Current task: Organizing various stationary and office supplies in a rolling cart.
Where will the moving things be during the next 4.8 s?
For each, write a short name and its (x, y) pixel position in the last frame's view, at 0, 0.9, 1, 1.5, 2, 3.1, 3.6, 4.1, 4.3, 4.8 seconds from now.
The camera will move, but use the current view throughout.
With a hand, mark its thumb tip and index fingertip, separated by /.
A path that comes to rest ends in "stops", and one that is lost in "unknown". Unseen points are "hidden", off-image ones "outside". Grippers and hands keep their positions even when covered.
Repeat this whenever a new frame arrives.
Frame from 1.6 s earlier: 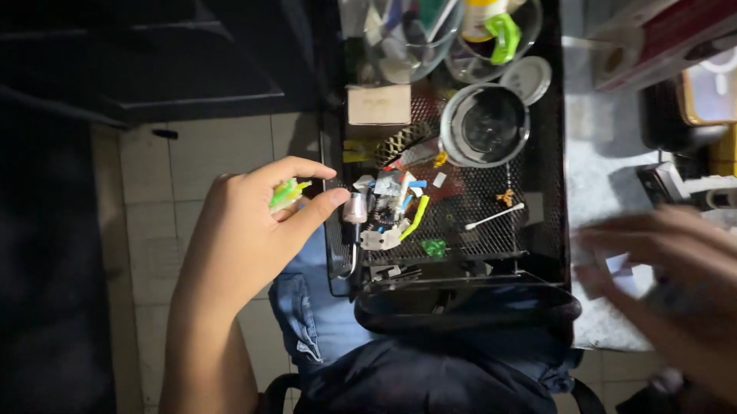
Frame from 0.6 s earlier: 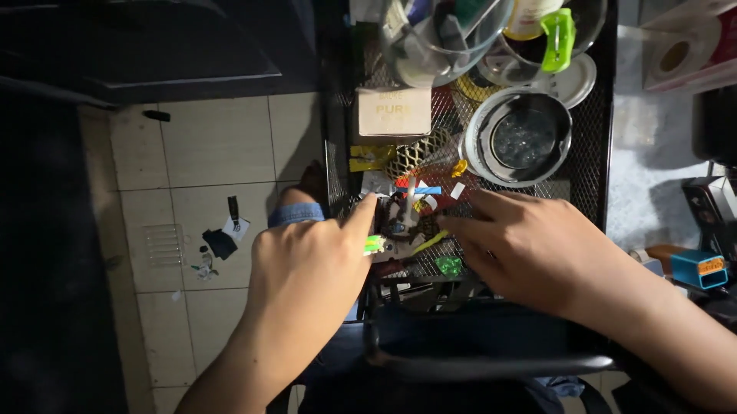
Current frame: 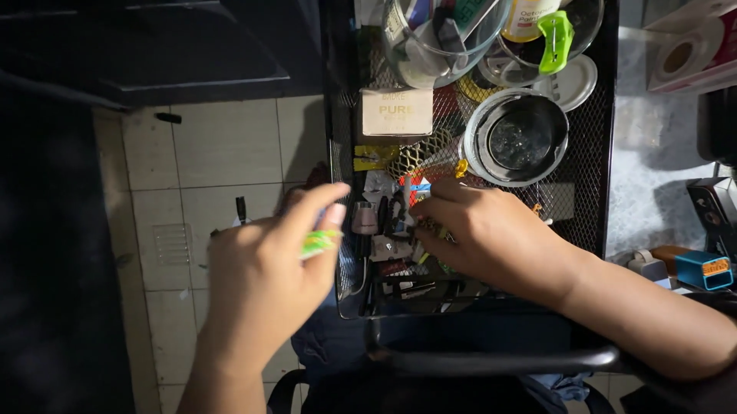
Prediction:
bunch of green and yellow plastic sticks: (319, 241) (389, 221) (395, 219) (357, 213) (371, 212) (302, 207) (269, 228) (270, 222) (273, 220) (283, 220)
small translucent plastic piece: hidden (464, 234) (463, 227) (472, 224) (523, 235) hidden hidden hidden hidden hidden
plain blue plastic stick: hidden hidden hidden hidden hidden (362, 237) (362, 237) (397, 237) (391, 260) hidden
bent yellow-green plastic stick: (426, 252) (426, 252) (426, 252) (426, 252) (426, 252) (426, 252) (426, 252) (425, 266) (420, 280) hidden
white plastic stick: (407, 198) (407, 198) (407, 198) (407, 198) (407, 198) (407, 198) (407, 198) (415, 217) (424, 224) hidden
left hand: (342, 218)/(345, 197) (375, 215)/(382, 209) (370, 212)/(382, 203) (387, 214)/(385, 200) (398, 213)/(394, 198) (351, 196)/(338, 194) (331, 209)/(324, 208) (328, 209)/(322, 202) (330, 207)/(322, 203) (336, 206)/(329, 203)
right hand: (423, 243)/(417, 219) (470, 248)/(473, 233) (472, 242)/(469, 219) (491, 231)/(477, 213) (540, 244)/(537, 216) unknown

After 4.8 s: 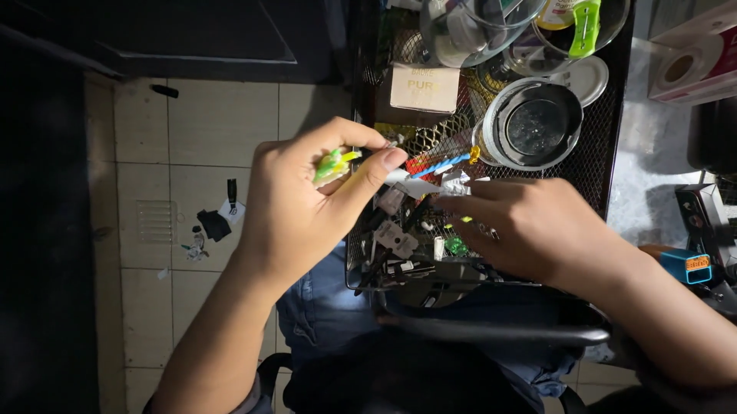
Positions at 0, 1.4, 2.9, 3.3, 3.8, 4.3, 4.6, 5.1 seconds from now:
bunch of green and yellow plastic sticks: (334, 166) (416, 185) (404, 143) (392, 130) (391, 142) (403, 188) (369, 261) (335, 216)
thin black strap with metal ends: hidden outside (454, 176) (441, 162) (502, 154) (534, 187) (480, 257) (383, 192)
left hand: (394, 156)/(383, 154) (452, 190)/(438, 180) (455, 142)/(452, 150) (440, 117)/(437, 134) (457, 150)/(444, 126) (477, 210)/(492, 155) (415, 256)/(438, 236) (361, 200)/(355, 193)
right hand: (459, 232)/(439, 204) outside (496, 132)/(503, 105) (447, 177)/(451, 157) (555, 159)/(528, 172) (591, 190)/(577, 206) (510, 278)/(525, 261) (401, 198)/(408, 189)

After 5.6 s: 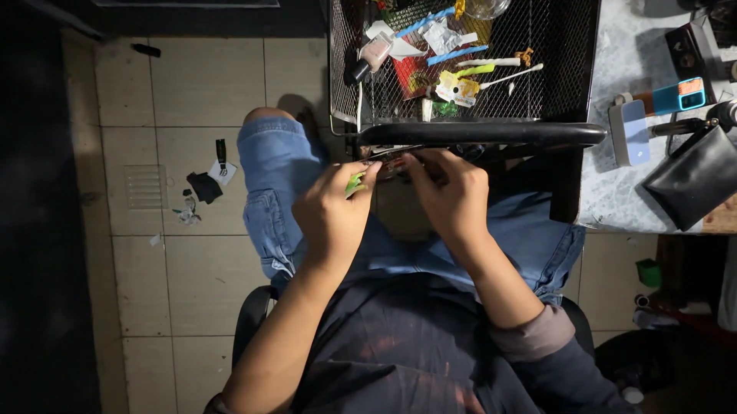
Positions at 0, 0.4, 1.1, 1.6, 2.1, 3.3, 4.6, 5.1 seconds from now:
bunch of green and yellow plastic sticks: (355, 183) (350, 186) (348, 190) (355, 191) (376, 204) (471, 100) (399, 72) (393, 71)
blue striped plastic stick: (424, 22) (424, 22) (424, 22) (424, 22) (424, 22) (505, 80) (390, 72) (385, 75)
left hand: (377, 167)/(362, 167) (377, 171)/(355, 176) (371, 174)/(357, 172) (377, 176)/(361, 173) (417, 164)/(386, 191) (484, 50)/(508, 72) (435, 65)/(407, 95) (425, 61)/(403, 95)
right hand: (409, 160)/(418, 154) (413, 167)/(420, 163) (428, 175)/(430, 167) (432, 183)/(435, 173) (550, 164)/(558, 163) (522, 116)/(507, 91) (482, 114)/(487, 112) (495, 133)/(495, 119)

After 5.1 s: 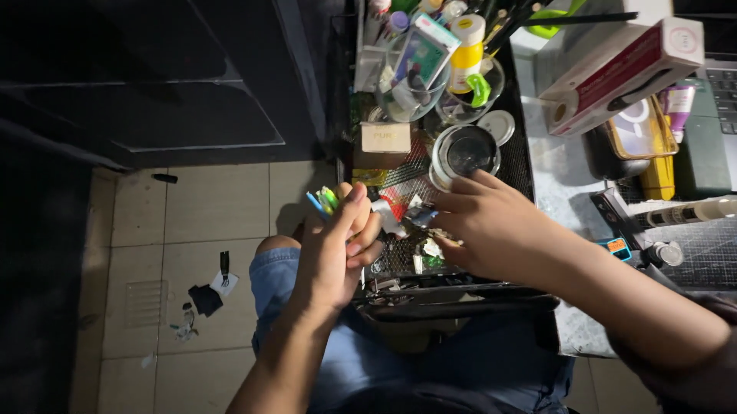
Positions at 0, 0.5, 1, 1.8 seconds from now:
bunch of green and yellow plastic sticks: (329, 200) (332, 200) (344, 223) hidden
blue striped plastic stick: (319, 207) (322, 206) (329, 224) (257, 252)
left hand: (359, 190)/(342, 220) (361, 189)/(347, 220) (314, 172)/(336, 205) (236, 188)/(258, 222)
right hand: (443, 245)/(440, 231) (475, 252)/(470, 226) (425, 226)/(422, 216) (379, 201)/(364, 175)

